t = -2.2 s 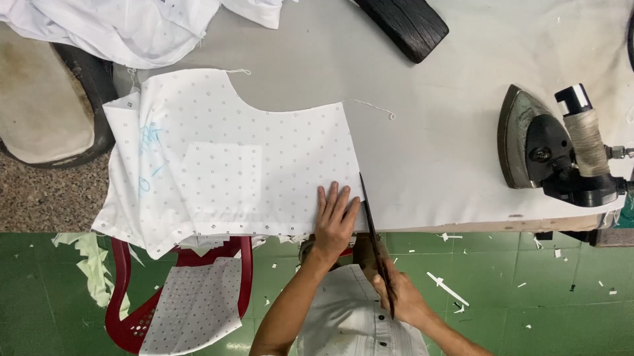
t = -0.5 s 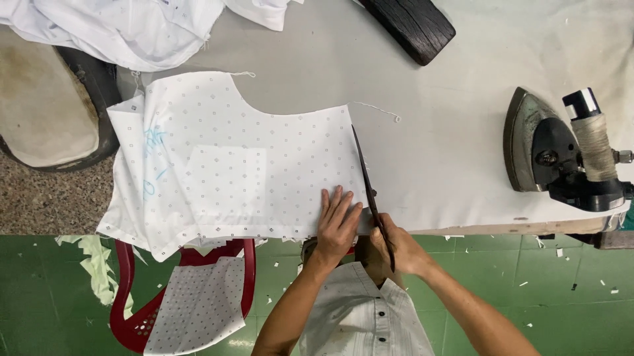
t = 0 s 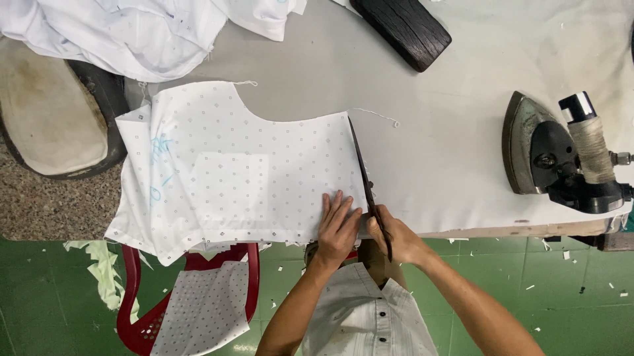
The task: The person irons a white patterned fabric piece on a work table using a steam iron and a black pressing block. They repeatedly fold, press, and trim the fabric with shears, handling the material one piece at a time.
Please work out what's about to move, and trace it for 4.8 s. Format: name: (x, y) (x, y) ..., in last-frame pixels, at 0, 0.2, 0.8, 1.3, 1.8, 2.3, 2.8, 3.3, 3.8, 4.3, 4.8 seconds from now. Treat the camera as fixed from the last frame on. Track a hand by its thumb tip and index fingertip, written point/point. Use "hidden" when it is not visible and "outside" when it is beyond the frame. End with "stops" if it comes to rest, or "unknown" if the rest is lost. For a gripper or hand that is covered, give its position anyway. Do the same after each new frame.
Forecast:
white patterned shirt panel: (236, 178) (236, 178) (237, 188) (252, 197) (254, 199) (251, 200) (286, 193) (281, 194) (282, 192) (327, 184) (329, 196)
large dark shears: (369, 186) (366, 177) (491, 71) (447, 87) (410, 215) (389, 213) (400, 167) (381, 162) (364, 145) (490, 20) (474, 20)
left hand: (359, 213)/(362, 209) (360, 214)/(362, 210) (363, 211)/(357, 204) (389, 218)/(349, 192) (345, 184)/(324, 156) (343, 183)/(323, 155) (346, 190)/(330, 167) (329, 186)/(310, 158) (329, 184)/(312, 156) (380, 194)/(373, 160) (344, 207)/(331, 174)
right hand: (365, 216)/(374, 211) (362, 205)/(366, 212) (459, 107)/(489, 97) (431, 137)/(431, 129) (430, 247)/(420, 245) (401, 246)/(410, 253) (407, 210)/(410, 202) (392, 192)/(399, 191) (363, 179)/(380, 180) (462, 67)/(489, 49) (320, 150)/(317, 126)

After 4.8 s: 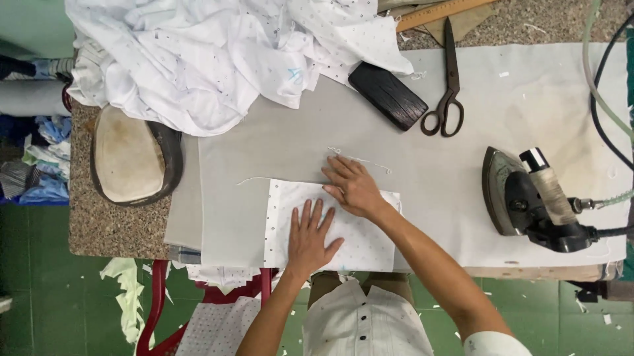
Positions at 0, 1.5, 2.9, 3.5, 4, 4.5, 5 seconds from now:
white patterned shirt panel: (332, 226) (355, 224) stops
steam iron: (530, 200) (530, 200) (422, 254) (439, 212) (447, 206) (478, 183) (485, 195)
black pressing block: (387, 96) (387, 96) (387, 96) (388, 96) (364, 133) (423, 237) (417, 241)
left hand: (344, 237)/(335, 208) (340, 247)/(327, 222) (387, 135)/(381, 104) (400, 126)/(393, 94) (364, 157)/(362, 127) (428, 266)/(416, 234) (318, 197)/(305, 175)
right hand: (325, 188)/(324, 169) (426, 252)/(440, 230) (413, 243)/(434, 239) (431, 194)/(454, 196) (439, 186)/(463, 188) (494, 222)/(510, 183) (477, 186)/(485, 183)

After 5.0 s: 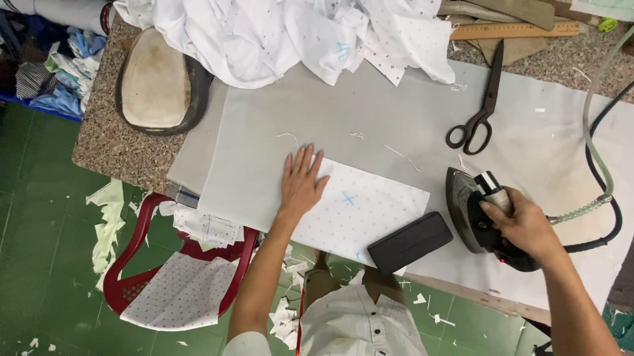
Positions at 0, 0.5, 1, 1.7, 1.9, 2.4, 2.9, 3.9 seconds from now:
steam iron: (487, 218) (382, 190) (316, 160) (308, 156) (307, 155) (296, 142) (387, 135) (395, 188)
black pressing block: (410, 242) (410, 242) (410, 242) (408, 242) (402, 241) (338, 202) (311, 166) (303, 158)
left hand: (327, 176)/(320, 151) (316, 214)/(295, 193) (320, 215)/(290, 192) (431, 282)/(425, 230) (416, 253)/(412, 237) (350, 212)/(356, 193) (312, 181)/(327, 152) (299, 175)/(319, 146)
right hand: (484, 205)/(492, 205) (369, 193)/(377, 167) (293, 163)/(306, 151) (279, 151)/(284, 136) (274, 160)/(290, 139) (267, 143)/(281, 134) (355, 135)/(380, 123) (370, 185)/(387, 180)

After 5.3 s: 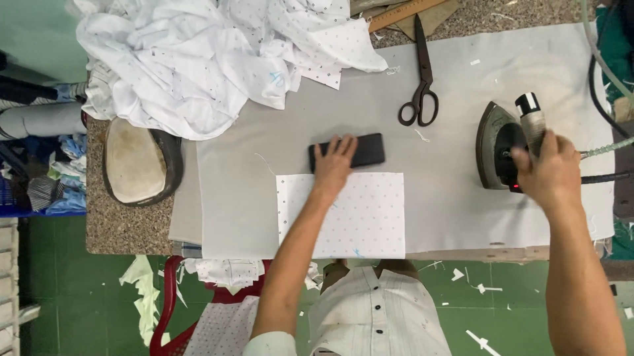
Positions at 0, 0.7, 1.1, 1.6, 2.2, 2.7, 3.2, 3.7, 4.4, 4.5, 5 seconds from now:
white patterned shirt panel: (344, 216) (344, 216) (349, 215) (375, 243) (331, 238) (315, 215) (308, 221) stops
steam iron: (515, 150) (518, 146) (518, 146) (518, 146) (518, 146) (518, 146) (518, 146) (521, 144) (514, 143) (488, 149) (303, 192)
black pressing block: (347, 152) (233, 152) (231, 151) (231, 151) (231, 151) (231, 151) (237, 150) (267, 163) (241, 188) stops
left hand: (348, 169)/(355, 138) (252, 172)/(241, 158) (298, 224)/(298, 231) (342, 277)/(340, 261) (235, 189)/(229, 186) (269, 222)/(248, 208) (243, 162)/(230, 140) (279, 178)/(262, 155) (379, 200)/(352, 182) (423, 221)/(401, 193) (413, 215)/(389, 202)
right hand: (518, 151)/(548, 132) (380, 191)/(382, 170) (332, 223)/(329, 206) (418, 208)/(421, 206) (435, 218)/(443, 210) (383, 232)/(392, 207) (389, 239)/(395, 220) (507, 180)/(554, 148) (500, 128)/(510, 121) (470, 137)/(488, 113) (278, 204)/(275, 187)

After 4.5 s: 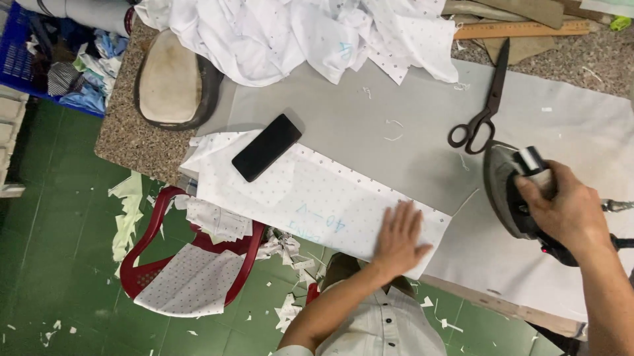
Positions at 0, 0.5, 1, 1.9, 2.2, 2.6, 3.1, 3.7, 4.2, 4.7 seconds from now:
steam iron: (530, 200) (328, 174) (365, 183) (394, 196) (416, 205) (420, 211) (456, 239) (518, 239) (558, 208) (572, 196)
black pressing block: (266, 147) (266, 147) (266, 147) (266, 147) (266, 147) (280, 143) (378, 190) (435, 215) (436, 217) (449, 226)
left hand: (435, 245)/(422, 210) (426, 236)/(404, 214) (470, 254)/(439, 222) (472, 264)/(455, 231) (420, 265)/(421, 258) (290, 154)/(285, 129) (369, 203)/(391, 188) (426, 230)/(447, 213) (427, 231)/(448, 214) (438, 241)/(460, 222)
right hand: (522, 182)/(547, 165) (300, 178)/(303, 159) (334, 184)/(351, 174) (365, 196)/(386, 185) (394, 207)/(411, 197) (403, 192)/(422, 197) (460, 209)/(473, 227) (535, 204)/(551, 228) (534, 237)/(589, 215) (555, 217)/(615, 200)

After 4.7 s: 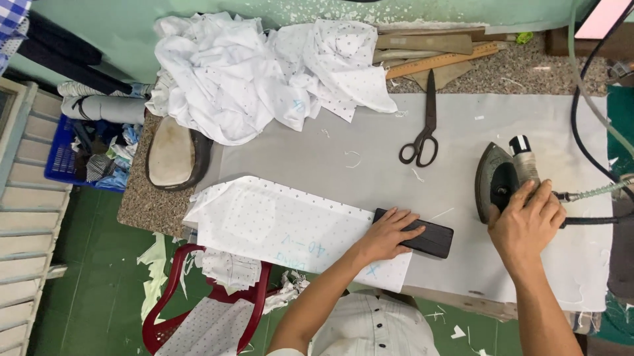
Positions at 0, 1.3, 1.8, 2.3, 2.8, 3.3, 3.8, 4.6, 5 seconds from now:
white patterned shirt panel: (297, 231) (297, 231) (297, 231) (297, 231) (297, 231) (297, 231) (333, 239) (364, 250) (361, 250)
large dark shears: (428, 129) (431, 130) (477, 267) (466, 273) (469, 259) (420, 144) (427, 145) stops
steam iron: (513, 186) (527, 179) stops
black pressing block: (413, 233) (359, 186) (360, 185) (358, 185) (359, 185) (326, 157) (307, 132) stops
left hand: (409, 249)/(424, 228) (370, 201)/(353, 185) (370, 199)/(353, 184) (368, 199)/(352, 183) (369, 198)/(352, 184) (330, 174)/(329, 152) (293, 210)/(281, 191) (292, 226)/(275, 207) (281, 201)/(271, 184)
right hand: (497, 207)/(533, 181) (426, 161)/(443, 138) (498, 304)/(500, 303) (486, 299)/(480, 309) (479, 293)/(474, 288) (423, 177)/(425, 159) (402, 272)/(417, 245) (422, 296)/(426, 267) (396, 271)/(399, 249)

